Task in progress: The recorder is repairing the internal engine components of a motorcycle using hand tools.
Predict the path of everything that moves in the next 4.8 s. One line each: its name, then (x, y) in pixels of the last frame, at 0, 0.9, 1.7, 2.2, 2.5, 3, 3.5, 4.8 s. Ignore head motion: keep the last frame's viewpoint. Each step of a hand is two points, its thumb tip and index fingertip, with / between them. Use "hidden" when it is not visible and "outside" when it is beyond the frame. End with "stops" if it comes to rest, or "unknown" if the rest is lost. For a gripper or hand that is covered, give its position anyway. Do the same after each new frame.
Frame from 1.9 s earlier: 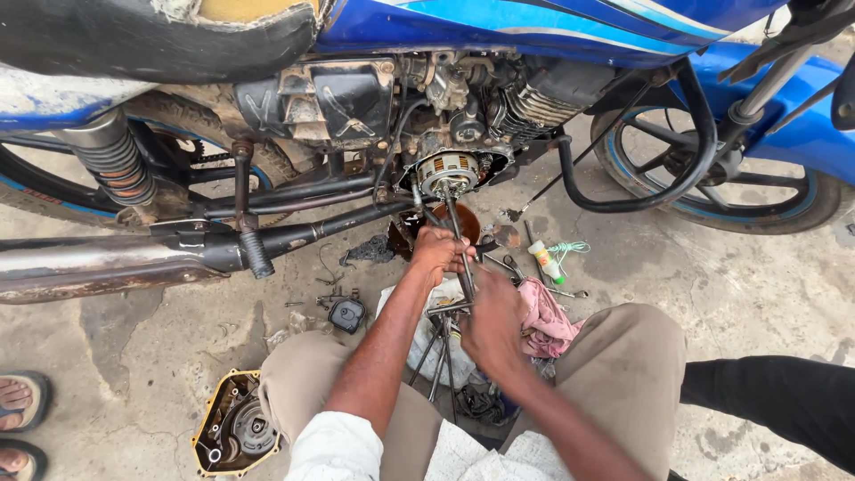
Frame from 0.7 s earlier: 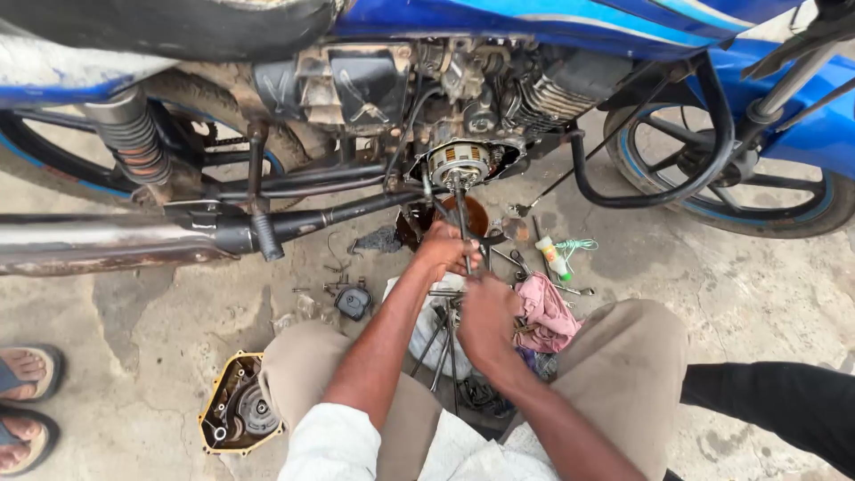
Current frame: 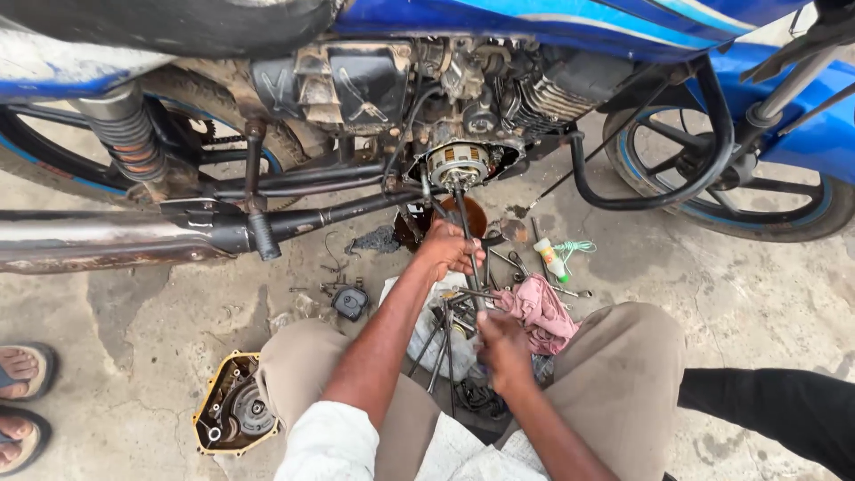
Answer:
left hand: (478, 240)/(476, 245) (477, 241)/(476, 242) (476, 243)/(476, 244) (478, 229)/(477, 223) (471, 231)/(472, 223) (466, 228)/(459, 213) (466, 246)/(456, 238) (461, 253)/(460, 251)
right hand: (474, 302)/(487, 294) (474, 299)/(481, 292) (470, 313)/(494, 294) (476, 300)/(465, 267) (459, 292)/(481, 267) (476, 279)/(466, 269) (465, 305)/(478, 259) (458, 311)/(454, 269)

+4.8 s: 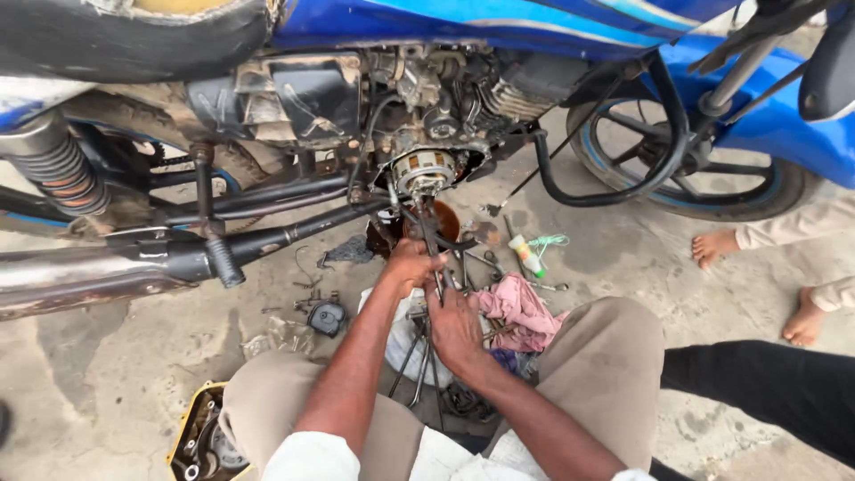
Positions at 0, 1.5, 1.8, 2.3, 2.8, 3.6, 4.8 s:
T-handle socket wrench: (432, 254) (424, 249) (430, 254) (450, 256) (453, 256) (448, 250) (441, 252)
left hand: (439, 262)/(438, 259) (434, 252)/(434, 250) (439, 247)/(437, 243) (458, 245)/(455, 243) (457, 247)/(454, 241) (457, 253)/(458, 254) (452, 252)/(451, 253)
right hand: (438, 320)/(432, 279) (435, 313)/(434, 286) (439, 315)/(440, 300) (459, 290)/(456, 277) (461, 286)/(454, 279) (455, 307)/(463, 286) (457, 325)/(475, 303)

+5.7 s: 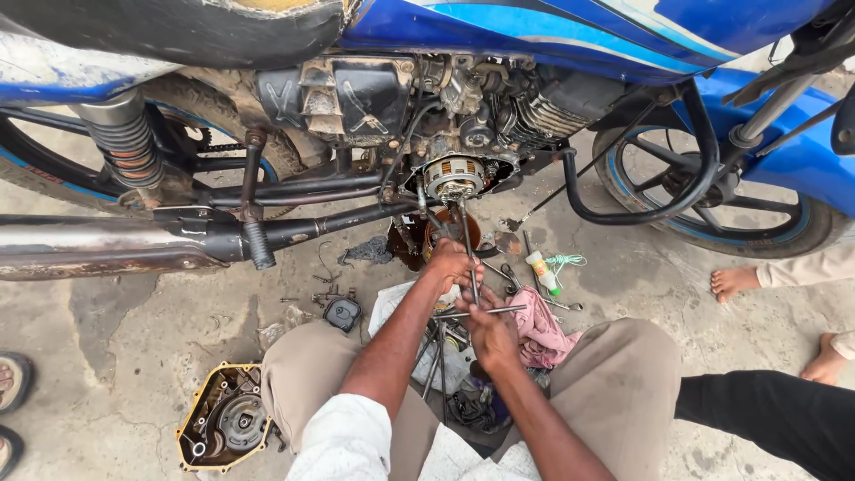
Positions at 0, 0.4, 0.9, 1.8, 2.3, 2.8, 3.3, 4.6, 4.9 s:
left hand: (477, 260)/(476, 262) (475, 253)/(476, 255) (473, 239)/(475, 242) (472, 243)/(473, 244) (471, 243)/(472, 245) (472, 249)/(464, 242) (471, 247)/(472, 250) stops
right hand: (474, 313)/(481, 294) (474, 312)/(470, 284) (476, 285)/(476, 269) (473, 311)/(474, 288) (468, 322)/(479, 294) (472, 326)/(494, 313) (473, 322)/(489, 303) (473, 304)/(478, 285) (478, 320)/(492, 298)

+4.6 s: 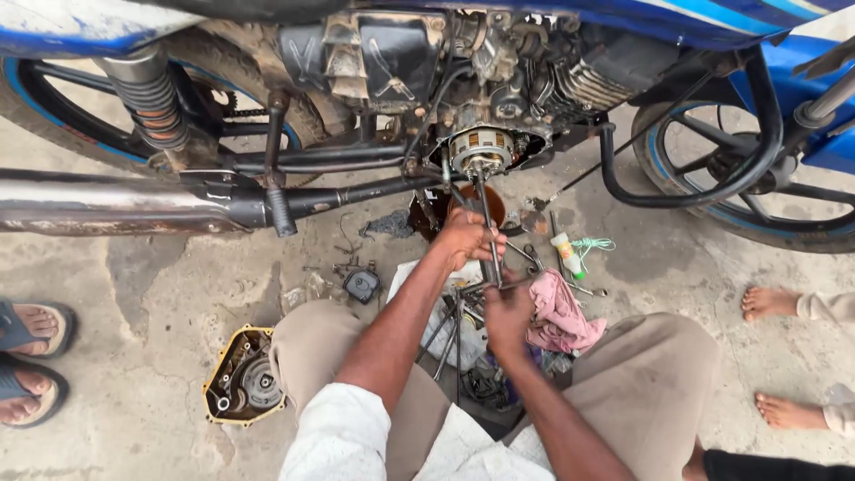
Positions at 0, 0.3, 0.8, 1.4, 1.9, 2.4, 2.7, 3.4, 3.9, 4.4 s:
left hand: (497, 230)/(497, 229) (495, 227)/(494, 228) (494, 224)/(492, 223) (492, 222)/(488, 219) (486, 218)/(487, 219) (487, 216)/(486, 214) (484, 217)/(484, 215) (493, 218)/(492, 215) (493, 215)/(491, 211) (492, 215)/(486, 210)
right hand: (494, 284)/(500, 265) (498, 301)/(514, 279) (485, 300)/(498, 283) (487, 292)/(497, 271) (484, 288)/(489, 268) (483, 287)/(482, 259) (488, 297)/(498, 273) (490, 280)/(499, 261) (494, 275)/(494, 257) (485, 275)/(484, 260)

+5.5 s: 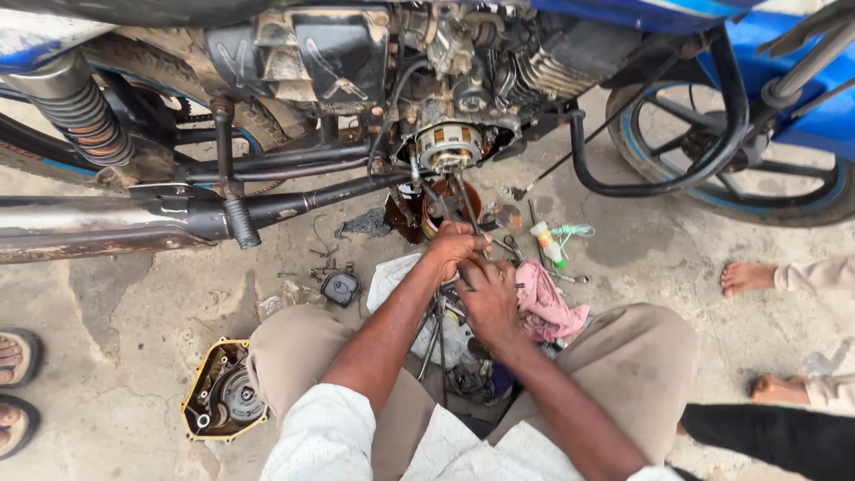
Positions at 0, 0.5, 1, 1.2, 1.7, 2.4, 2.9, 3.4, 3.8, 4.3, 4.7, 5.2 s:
T-handle socket wrench: (474, 227) (477, 232) (476, 239) (475, 238) (469, 234) (472, 240) (468, 246) (469, 243) (467, 244) (462, 239) (456, 245) (451, 245)
metal-handled hammer: (468, 302) (468, 302) (472, 309) (475, 317) (479, 336) (472, 348) stops
left hand: (487, 238)/(483, 240) (485, 236)/(487, 236) (481, 242)/(481, 239) (483, 244)/(482, 239) (479, 241)/(479, 235) (480, 245)/(481, 246) (481, 255)/(479, 253) (478, 253)/(481, 248) (479, 250)/(479, 249) (470, 246)/(475, 247) (463, 243)/(471, 247) (454, 243)/(459, 246)
right hand: (470, 289)/(466, 280) (487, 284)/(481, 268) (463, 327)/(486, 300) (465, 359)/(474, 337) (484, 316)/(490, 313) (492, 326)/(519, 309) (483, 308)/(474, 283) (459, 210)/(456, 207) (449, 200)/(457, 205) (443, 208)/(456, 205) (448, 204)/(442, 205) (541, 212)/(531, 206)

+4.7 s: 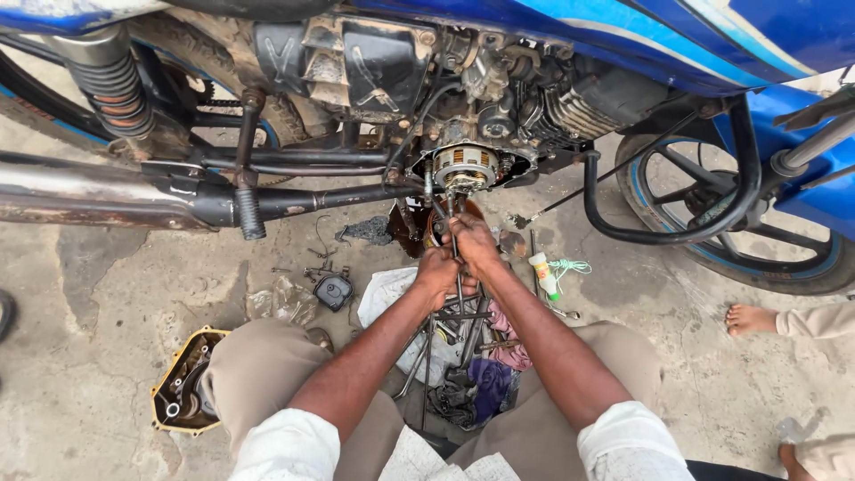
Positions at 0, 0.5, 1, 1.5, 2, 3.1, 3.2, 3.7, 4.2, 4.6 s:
left hand: (463, 255)/(469, 260) (454, 255)/(458, 258) (456, 250)/(457, 253) (458, 247)/(460, 252) (466, 262)/(464, 264) (467, 251)/(460, 244) (466, 251)/(463, 245) (468, 254)/(468, 251) stops
right hand: (452, 217)/(446, 218) (539, 234)/(530, 227) unknown

